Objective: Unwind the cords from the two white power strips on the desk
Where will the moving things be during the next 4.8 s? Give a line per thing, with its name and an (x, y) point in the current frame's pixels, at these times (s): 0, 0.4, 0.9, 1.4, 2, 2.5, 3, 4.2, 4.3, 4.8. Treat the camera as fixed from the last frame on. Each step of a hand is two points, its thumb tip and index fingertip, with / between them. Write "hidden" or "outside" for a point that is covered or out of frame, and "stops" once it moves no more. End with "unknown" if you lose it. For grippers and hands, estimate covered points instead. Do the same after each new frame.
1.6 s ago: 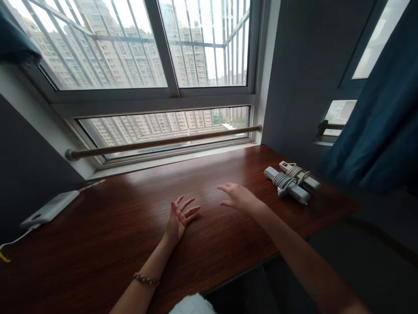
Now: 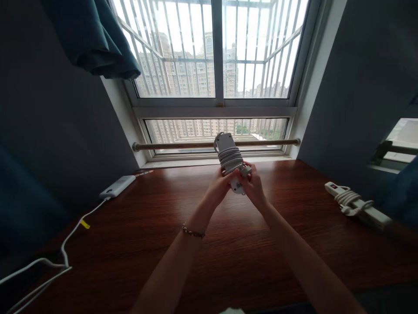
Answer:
white power strip with blue sockets: (231, 162) (219, 153) (221, 156) (231, 162) (240, 167) (239, 167) (227, 164) (233, 163) (235, 163) (236, 171)
left hand: (238, 171)/(238, 164) (219, 151)/(227, 151) (223, 160)/(228, 160) (216, 155)/(241, 170) (227, 155)/(250, 170) (229, 155)/(249, 164) (212, 149)/(240, 163) (223, 156)/(240, 158) (225, 155)/(242, 157) (226, 157)/(243, 162)
right hand: (237, 174)/(241, 164) (234, 157)/(232, 149) (228, 172)/(231, 159) (233, 164)/(245, 145) (247, 159)/(260, 140) (245, 161)/(249, 140) (260, 150)/(247, 140) (248, 158)/(253, 145) (249, 158)/(253, 145) (251, 158)/(250, 146)

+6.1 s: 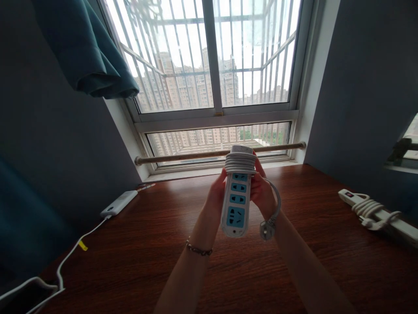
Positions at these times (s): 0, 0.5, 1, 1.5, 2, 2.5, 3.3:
white power strip with blue sockets: (238, 189) (235, 192) (238, 195) (244, 202) (232, 196) (235, 194) (238, 205)

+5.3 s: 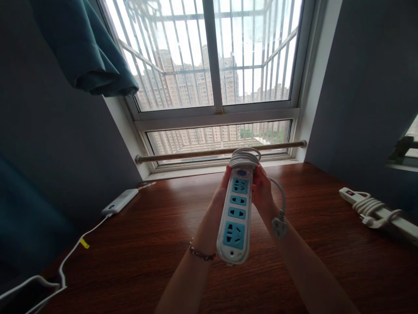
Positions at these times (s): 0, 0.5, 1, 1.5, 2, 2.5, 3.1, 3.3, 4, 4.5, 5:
white power strip with blue sockets: (238, 206) (235, 207) (240, 218) (240, 210) (234, 220) (214, 227) (221, 214) (204, 228) (223, 224) (223, 222) (234, 219)
left hand: (233, 165)/(256, 173) (231, 166)/(252, 170) (243, 174)/(266, 188) (233, 181)/(245, 181) (221, 170)/(215, 167) (207, 168)/(197, 164) (206, 173)/(191, 167) (195, 170)/(188, 168) (217, 170)/(208, 175) (230, 181)/(216, 173) (245, 202)/(230, 179)
right hand: (256, 166)/(252, 163) (255, 167)/(254, 166) (265, 159)/(255, 166) (246, 164)/(246, 169) (251, 164)/(230, 168) (230, 173)/(221, 185) (252, 157)/(239, 165) (257, 155)/(251, 164) (230, 185)/(237, 184) (226, 183)/(233, 168) (237, 181)/(239, 161)

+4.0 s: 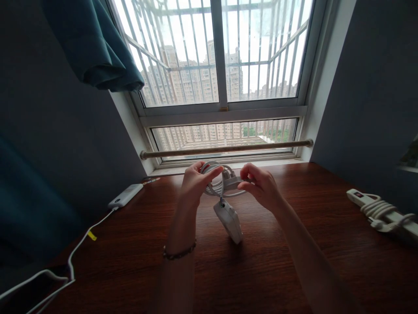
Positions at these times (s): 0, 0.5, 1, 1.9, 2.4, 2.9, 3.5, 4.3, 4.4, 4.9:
white power strip with blue sockets: (229, 222) (229, 219) (240, 217) (244, 214) (230, 202) (189, 183) (182, 187) (188, 193) stops
left hand: (224, 167)/(214, 172) (237, 179)/(223, 170) (252, 200)/(236, 176) (249, 175)/(233, 155) (249, 184)/(245, 176) (217, 179)/(211, 166) (201, 188)/(202, 178) (204, 196)/(206, 185) stops
right hand: (236, 183)/(243, 182) (232, 181)/(240, 166) (244, 179)/(246, 159) (259, 162)/(260, 145) (293, 147)/(285, 146) (275, 158)/(280, 151) (256, 179)/(258, 173) (257, 188)/(256, 182) (257, 189)/(256, 183) (253, 190)/(256, 184)

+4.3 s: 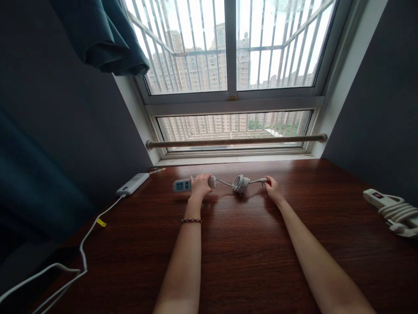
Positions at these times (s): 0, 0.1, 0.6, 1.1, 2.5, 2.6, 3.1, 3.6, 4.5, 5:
off-white power strip with red switch: (396, 214) (396, 214) (396, 214) (396, 214) (396, 214) (396, 214) (396, 214) (396, 214) (325, 192) (258, 203)
left hand: (209, 189)/(212, 177) (210, 189)/(212, 178) (208, 189)/(212, 178) (207, 188)/(212, 179) (215, 190)/(210, 177) (215, 187)/(209, 174) (234, 187)/(231, 172) (285, 236)/(284, 216) (268, 232)/(269, 226) (261, 227)/(258, 205)
right hand: (265, 182)/(264, 177) (264, 184)/(264, 178) (261, 185)/(263, 179) (250, 181)/(253, 174) (251, 189)/(252, 180) (251, 189)/(251, 180) (261, 172)/(261, 162) (402, 212)/(415, 198) (344, 206)/(328, 198) (262, 215)/(261, 206)

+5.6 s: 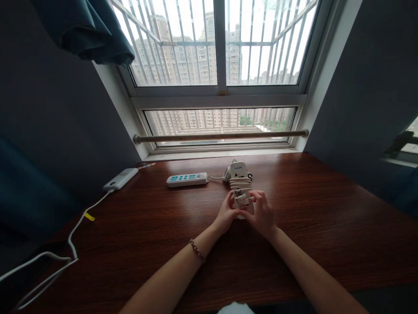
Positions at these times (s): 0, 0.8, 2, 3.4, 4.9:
off-white power strip with red switch: (240, 188) (246, 195) (239, 197) (250, 207) (248, 195)
left hand: (247, 209)/(241, 191) (248, 213)/(246, 197) (228, 195)/(242, 195) (254, 208)/(255, 213) (241, 216)/(241, 194)
right hand: (242, 207)/(250, 193) (244, 211)/(245, 201) (251, 199)/(256, 187) (264, 188)/(266, 186) (280, 178)/(283, 179)

